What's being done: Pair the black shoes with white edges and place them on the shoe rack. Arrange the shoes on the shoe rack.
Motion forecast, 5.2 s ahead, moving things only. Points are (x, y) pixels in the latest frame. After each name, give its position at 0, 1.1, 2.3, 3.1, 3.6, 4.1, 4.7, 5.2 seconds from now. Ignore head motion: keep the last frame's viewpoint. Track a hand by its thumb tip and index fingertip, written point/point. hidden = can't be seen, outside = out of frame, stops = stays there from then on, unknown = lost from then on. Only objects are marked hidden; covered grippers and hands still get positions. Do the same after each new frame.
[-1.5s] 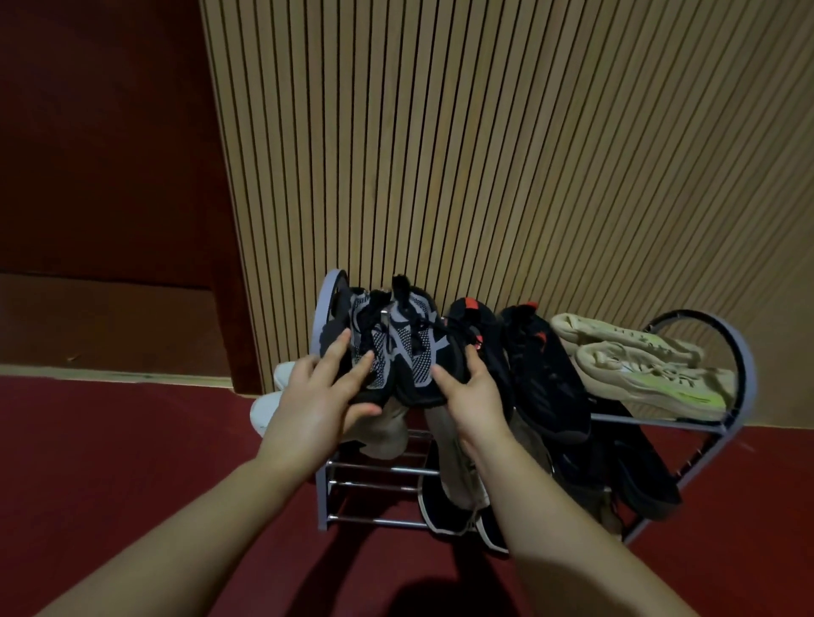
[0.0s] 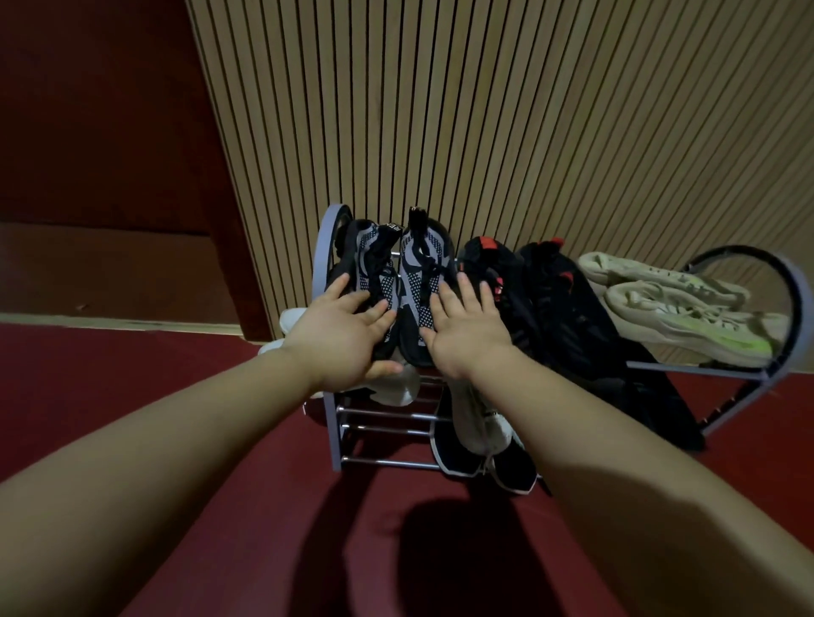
beige sneaker with lime stripe: (697, 323) (697, 323) (697, 323) (683, 315) (685, 291) (683, 249) (731, 169) (717, 144)
black and grey mesh sneaker: (424, 282) (506, 213) stops
left hand: (404, 363)/(398, 300) (432, 327)/(432, 237) (671, 346)/(644, 263) (666, 337)/(641, 273) (706, 310)/(670, 257) (691, 225)/(703, 167) (732, 227)/(704, 121) (707, 190)/(694, 101)
right hand: (423, 324)/(434, 288) (454, 314)/(462, 252) outside (766, 347)/outside (703, 340)/(743, 256) (679, 301)/(710, 218) (695, 150)/(743, 146) (747, 141)/(720, 142)

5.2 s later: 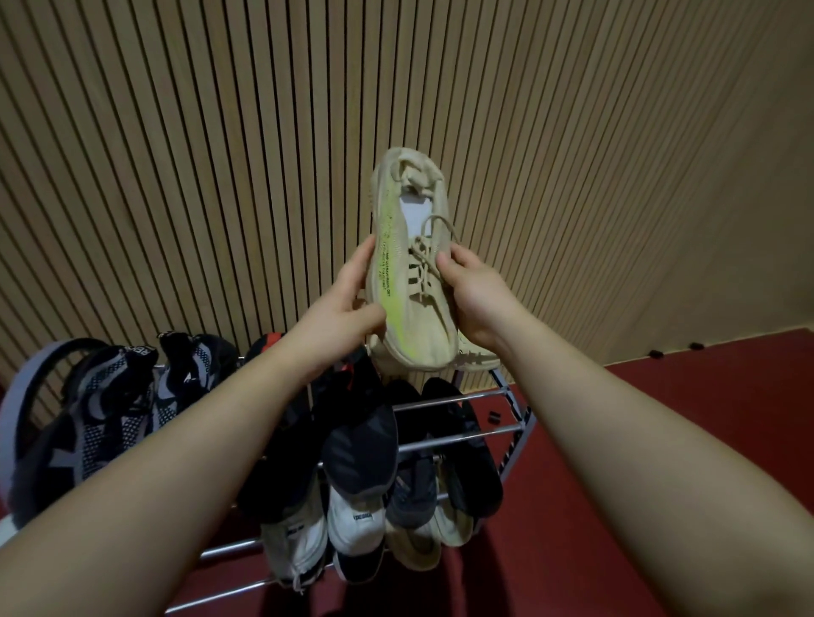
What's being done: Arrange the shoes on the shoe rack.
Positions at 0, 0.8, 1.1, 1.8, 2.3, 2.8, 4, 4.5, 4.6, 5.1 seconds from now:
beige sneaker with lime stripe: (413, 258) (359, 244) (334, 250) (331, 268) (335, 252) (288, 198) (292, 283) (331, 283) (342, 267) (404, 352)
beige sneaker with lime stripe and tongue logo: (468, 356) (436, 347) (420, 347) (426, 348) (416, 238) (356, 201) (381, 246) (361, 198) (361, 166) (407, 223)
left hand: (398, 311)/(377, 229) (358, 333)/(326, 244) (336, 335)/(302, 250) (337, 342)/(284, 268) (362, 322)/(322, 264) (349, 282)/(283, 210) (318, 204)/(339, 181) (321, 258)/(311, 127) (331, 247)/(278, 114) (405, 288)/(337, 248)
right hand: (436, 254)/(429, 247) (459, 342)/(460, 323) (457, 369)/(452, 310) (449, 354)/(443, 348) (410, 214)/(415, 227) (347, 182)/(345, 169) (397, 247)/(362, 150) (394, 181)/(400, 39) (409, 164)/(465, 31) (435, 309)/(470, 279)

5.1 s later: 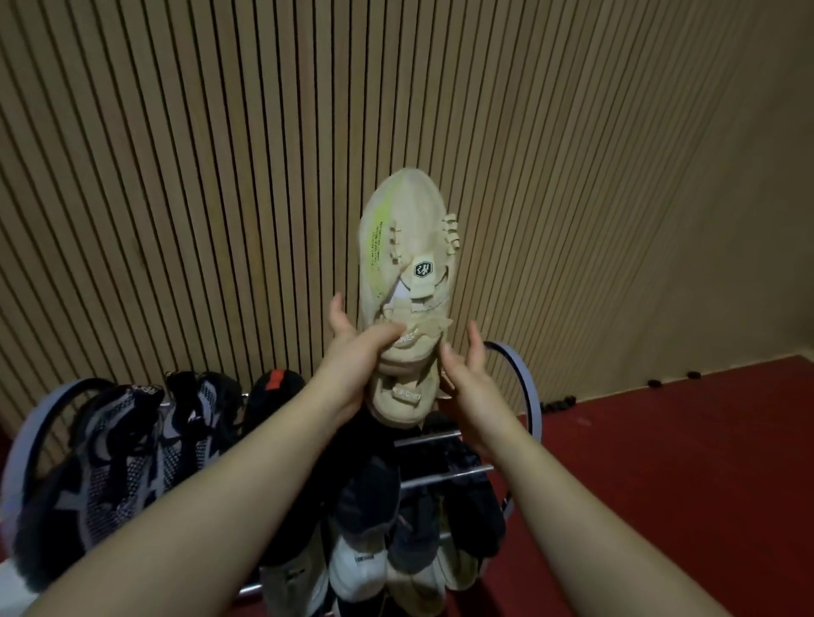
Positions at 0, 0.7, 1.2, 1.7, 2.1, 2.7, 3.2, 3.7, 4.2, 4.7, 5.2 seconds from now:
beige sneaker with lime stripe: (406, 388) (450, 389) (477, 426) (479, 409) (480, 404) (489, 408) stops
beige sneaker with lime stripe and tongue logo: (407, 267) (383, 341) (393, 387) (404, 386) (412, 399) (438, 422) (436, 433) (429, 419) (431, 415) (433, 416) (420, 402)
left hand: (405, 327)/(341, 289) (391, 370)/(312, 336) (405, 411)/(324, 384) (417, 414)/(337, 386) (426, 420)/(344, 395) (452, 443)/(402, 395) (446, 501)/(415, 424) (438, 477)/(423, 409) (444, 480)/(408, 402) (448, 482)/(409, 402) (357, 464)/(316, 399)
right hand: (434, 347)/(467, 316) (476, 409)/(510, 378) (463, 489)/(497, 426) (471, 475)/(481, 422) (473, 473)/(488, 423) (444, 495)/(486, 402) (456, 501)/(482, 420) (449, 475)/(463, 412) (448, 499)/(456, 440) (449, 487)/(453, 416) (388, 479)/(406, 417)

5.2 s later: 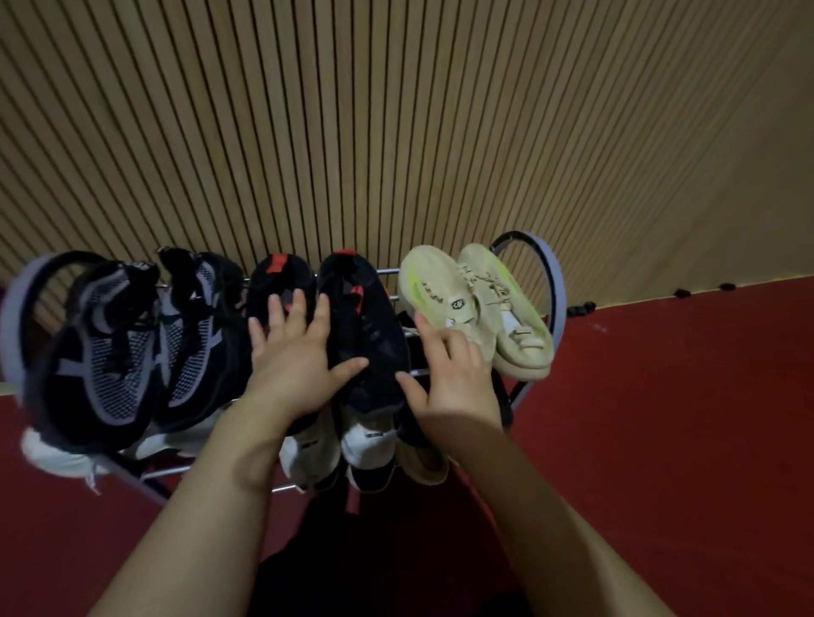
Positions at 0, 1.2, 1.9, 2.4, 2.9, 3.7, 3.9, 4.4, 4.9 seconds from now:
black sneaker with red tabs: (361, 328) (489, 292) (440, 261) (319, 273) (191, 287) (235, 298) (222, 304) (177, 308) (217, 322)
black sneaker with red tabs: (280, 305) (280, 305) (280, 305) (280, 305) (274, 345) (368, 313) (375, 310) (332, 313) (303, 344)
left hand: (365, 349)/(320, 283) (392, 372)/(445, 249) (451, 336)/(410, 213) (329, 329)/(286, 236) (212, 333)/(165, 249) (255, 342)/(214, 263) (245, 349)/(202, 265) (208, 361)/(158, 271) (243, 369)/(200, 287)
right hand: (397, 365)/(418, 304) (584, 228)/(553, 231) (454, 276)/(491, 216) (372, 275)/(383, 245) (269, 398)/(306, 363) (410, 296)/(441, 253) (323, 353)/(334, 263) (348, 360)/(290, 295) (367, 356)/(305, 312)

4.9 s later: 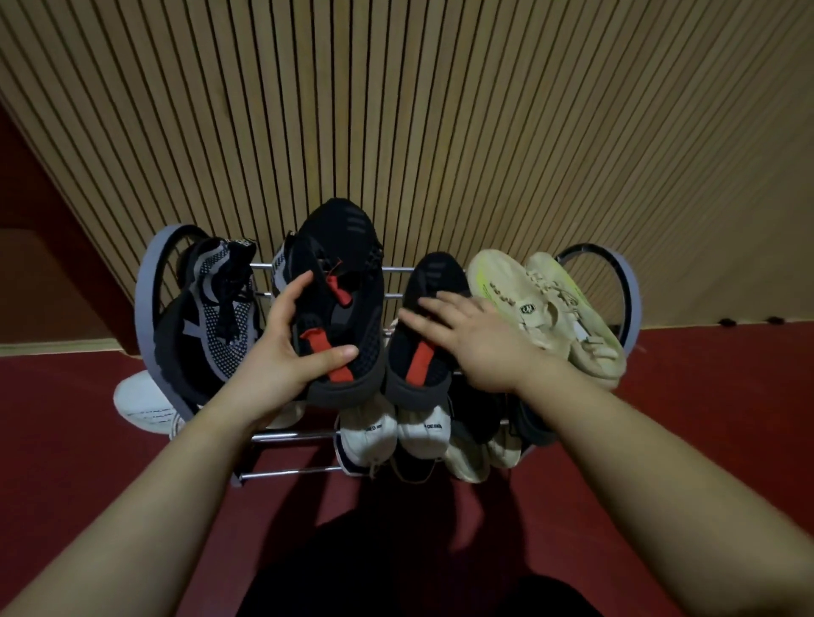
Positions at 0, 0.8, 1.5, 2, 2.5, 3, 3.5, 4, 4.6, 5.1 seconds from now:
black sneaker with red tabs: (338, 302) (349, 335) (387, 344) (400, 354) (398, 354) (408, 357) (396, 316) (387, 315) (363, 336) (363, 336)
black sneaker with red tabs: (429, 328) (452, 331) (460, 325) (464, 327) (464, 331) (459, 326) (456, 320) (450, 315) (437, 332) (437, 332)
black and grey mesh sneaker: (284, 265) (284, 265) (284, 265) (284, 265) (284, 265) (284, 265) (284, 265) (284, 265) (284, 265) (286, 302)
left hand: (352, 347)/(316, 268) (361, 376)/(316, 293) (390, 385)/(350, 306) (419, 398)/(362, 317) (413, 384)/(348, 316) (438, 448)/(360, 339) (421, 384)/(369, 305) (419, 391)/(367, 341) (342, 406)/(318, 305) (266, 406)/(226, 298)
right hand: (449, 349)/(399, 301) (439, 394)/(477, 322) (432, 373)/(498, 340) (423, 419)/(445, 343) (416, 434)/(421, 355) (438, 414)/(448, 339) (438, 392)/(448, 334) (443, 389)/(456, 331) (370, 395)/(379, 309) (294, 365)/(265, 313)

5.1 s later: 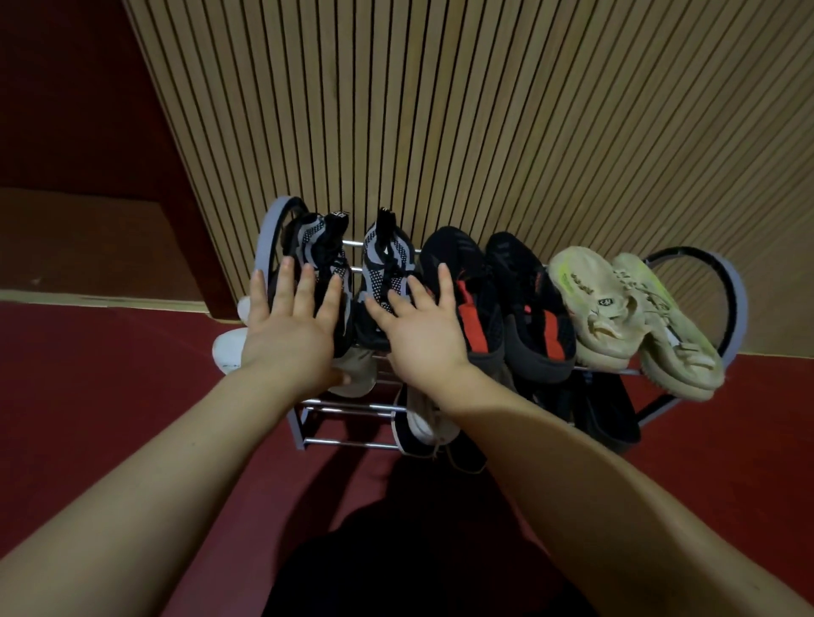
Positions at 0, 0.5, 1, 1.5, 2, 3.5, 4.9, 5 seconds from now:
black and grey mesh sneaker: (385, 274) (400, 266) (441, 214) (518, 227) (493, 213) (315, 201) (362, 307) (363, 310)
black and grey mesh sneaker: (314, 265) (314, 265) (314, 265) (314, 265) (314, 265) (469, 261) (454, 284) (454, 286)
left hand: (356, 368)/(333, 264) (360, 385)/(326, 278) (381, 302)/(332, 205) (474, 272)/(527, 156) (497, 272)/(486, 136) (310, 248)/(291, 162) (379, 317)/(337, 262) (376, 313)/(333, 262)
right hand: (383, 335)/(362, 283) (395, 297)/(377, 250) (460, 237)/(427, 197) (594, 232)/(559, 166) (574, 189)/(605, 145) (531, 222)/(494, 204) (410, 336)/(423, 289) (403, 331)/(432, 281)

